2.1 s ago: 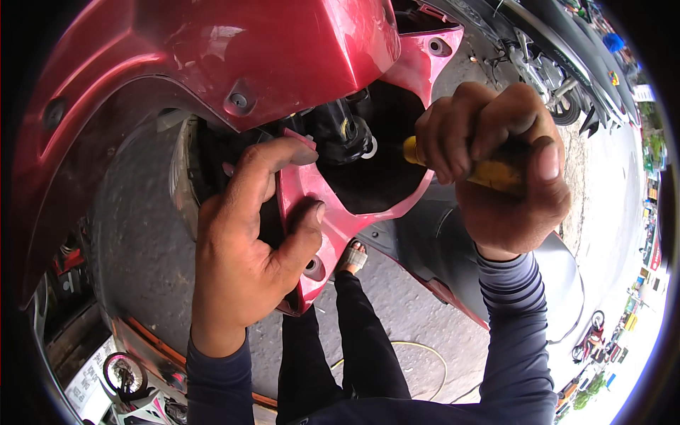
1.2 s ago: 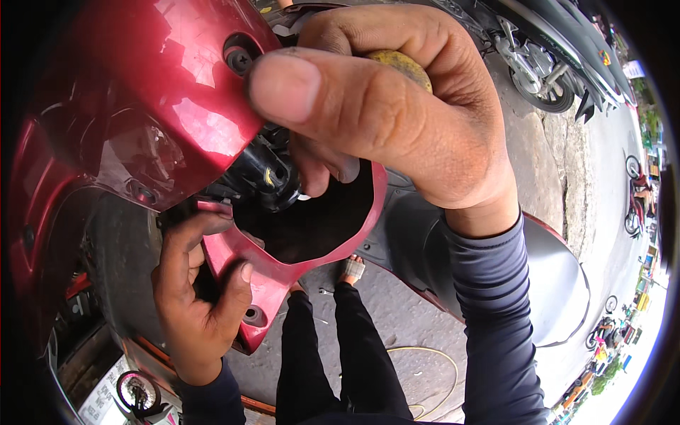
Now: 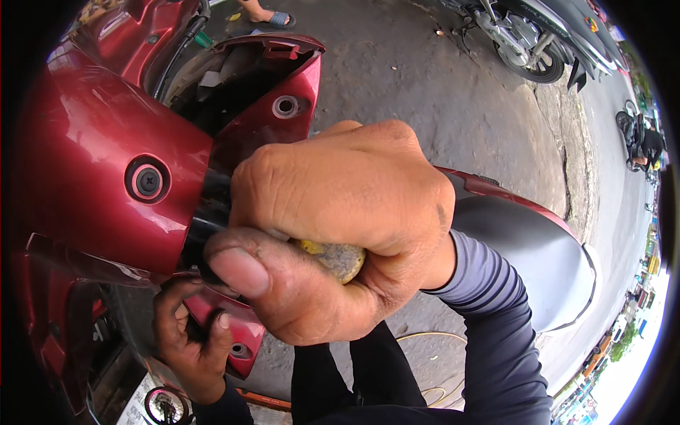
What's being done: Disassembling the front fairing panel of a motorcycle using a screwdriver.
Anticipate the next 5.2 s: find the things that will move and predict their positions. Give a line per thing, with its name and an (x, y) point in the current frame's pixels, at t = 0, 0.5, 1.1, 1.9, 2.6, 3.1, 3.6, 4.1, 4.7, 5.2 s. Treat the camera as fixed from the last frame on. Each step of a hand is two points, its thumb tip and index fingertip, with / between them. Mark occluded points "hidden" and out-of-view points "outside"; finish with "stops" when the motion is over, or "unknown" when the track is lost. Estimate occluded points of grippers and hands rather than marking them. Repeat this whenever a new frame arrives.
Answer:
yellow-handled screwdriver: (331, 258) (332, 195) (244, 193) (313, 242) (297, 285) (288, 273) (285, 270) (265, 284) (238, 282) (246, 298)
left hand: (222, 313)/(187, 278) (220, 310)/(189, 272) (225, 309)/(195, 268) (232, 298)/(207, 257) (269, 310)/(228, 250) (268, 294)/(245, 270) (277, 290)/(244, 278) (289, 325)/(235, 260) (273, 314)/(233, 259) (266, 309)/(231, 258)
right hand: (224, 241)/(277, 243) (221, 182)/(280, 205) (181, 235)/(238, 230) (274, 119)/(349, 213) (298, 341)/(308, 328) (285, 365)/(292, 355) (295, 371)/(295, 353) (357, 336)/(363, 298) (197, 268)/(230, 208) (274, 368)/(291, 327)

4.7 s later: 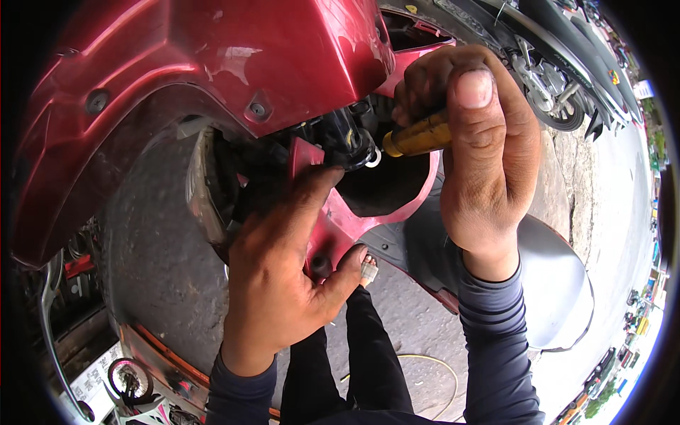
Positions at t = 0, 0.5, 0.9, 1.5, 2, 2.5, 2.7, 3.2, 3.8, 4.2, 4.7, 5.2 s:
yellow-handled screwdriver: (416, 137) (381, 182) (392, 174) (445, 138) (421, 117) (416, 118) (459, 150) (485, 221) (486, 133) (431, 107) (425, 108) (440, 109)
left hand: (349, 248)/(335, 171) (343, 240)/(340, 166) (339, 241)/(339, 166) (333, 242)/(338, 168) (317, 245)/(322, 172) (320, 248)/(322, 172) (330, 240)/(326, 175) (323, 233)/(325, 164) (316, 242)/(320, 170) (316, 242)/(316, 172) (314, 242)/(315, 171) (315, 242)/(320, 169)
right hand: (465, 73)/(416, 88) (418, 243)/(401, 234) (459, 216)/(437, 220) (496, 161)/(512, 88) (496, 7)/(479, 48) (452, 29)/(460, 71) (380, 127)/(413, 135) (420, 227)/(437, 219) (435, 86)/(448, 108) (441, 33)/(447, 71) (446, 23)/(447, 57) (456, 72)/(467, 89)

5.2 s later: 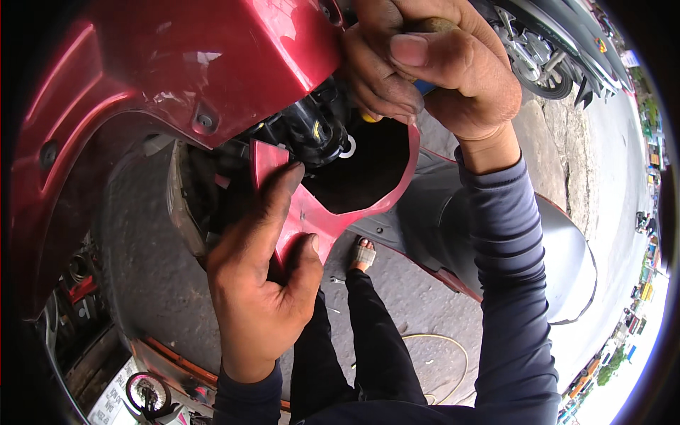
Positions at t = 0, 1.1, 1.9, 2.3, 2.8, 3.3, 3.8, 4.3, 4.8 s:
yellow-handled screwdriver: (409, 90) (404, 114) (367, 117) (400, 126) (354, 95) (360, 74) (383, 59) (455, 144) (426, 65)
left hand: (296, 243)/(291, 168) (316, 243)/(295, 179) (315, 237)/(302, 168) (314, 236)/(300, 171) (307, 241)/(296, 175) (311, 240)/(297, 177) (313, 236)/(301, 175) (307, 250)/(293, 184) (304, 241)/(292, 176)
right hand: (422, 45)/(441, 63) (533, 43)/(379, 158) (420, 54)/(353, 51) (382, 51)/(394, 131) (349, 87)/(311, 23) (351, 83)/(346, 19) (356, 38)/(370, 10) (395, 141)/(424, 133) (447, 54)/(445, 57)

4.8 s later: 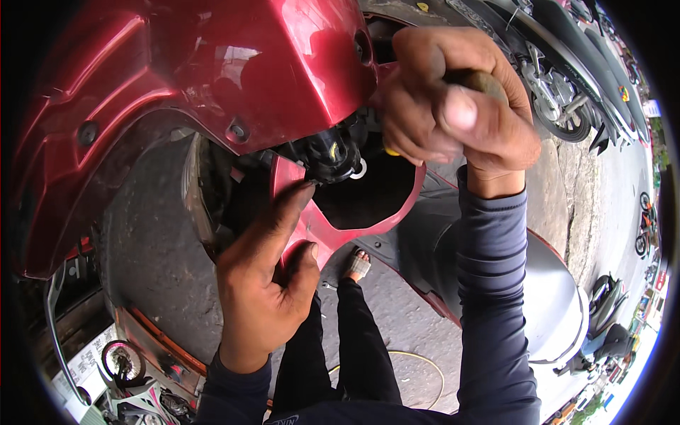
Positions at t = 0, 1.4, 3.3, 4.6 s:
yellow-handled screwdriver: (436, 115) (372, 166) hidden (586, 166)
left hand: (305, 246)/(305, 187) (309, 246)/(311, 189) (156, 116)/(210, 65) (138, 111)/(213, 61)
right hand: (452, 113)/(456, 106) (382, 72)/(364, 170) unknown

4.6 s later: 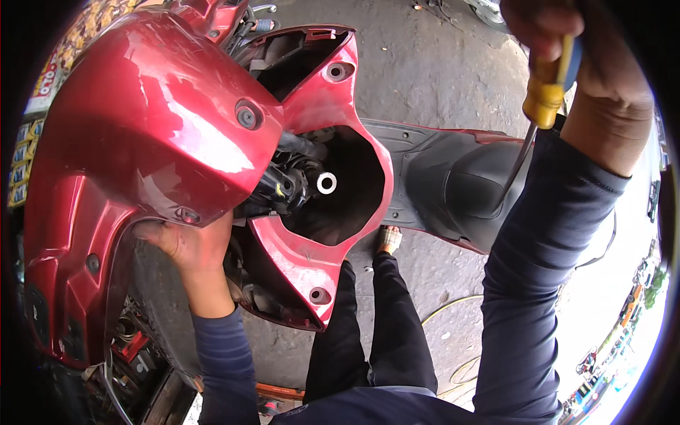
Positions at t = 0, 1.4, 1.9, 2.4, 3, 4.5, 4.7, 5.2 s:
yellow-handled screwdriver: (543, 104) hidden hidden hidden (331, 91) hidden (428, 187) (386, 214)
left hand: (122, 236)/(156, 150) (112, 265)/(132, 166) (109, 262)/(133, 160) (113, 250)/(149, 151) (119, 279)/(141, 173) (95, 241)/(134, 138) (101, 242)/(132, 140) (101, 229)/(139, 140)

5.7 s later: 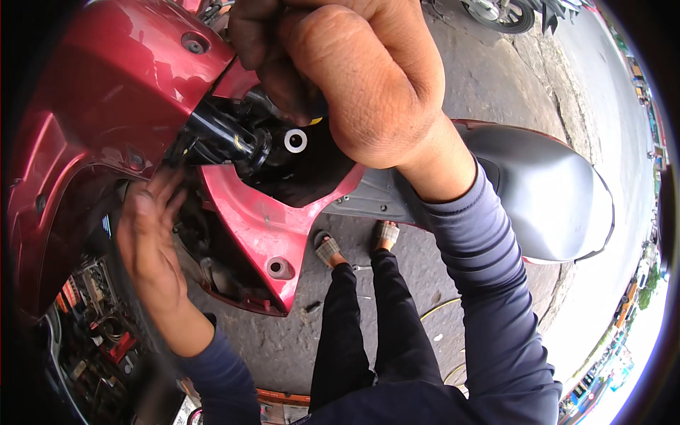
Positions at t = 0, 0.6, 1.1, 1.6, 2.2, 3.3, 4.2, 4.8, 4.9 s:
yellow-handled screwdriver: (313, 112) hidden hidden hidden hidden (434, 93) (491, 75) (378, 159) (387, 153)
left hand: (115, 211)/(143, 162) (308, 109)/(282, 55) (316, 120)/(305, 100) (309, 128)/(301, 91) (338, 116)/(318, 63) (469, 197)/(392, 133) (203, 182)/(205, 174) (166, 201)/(167, 164) (169, 208)/(164, 162)
right hand: (307, 23)/(289, 54) (275, 20)/(267, 33) unknown

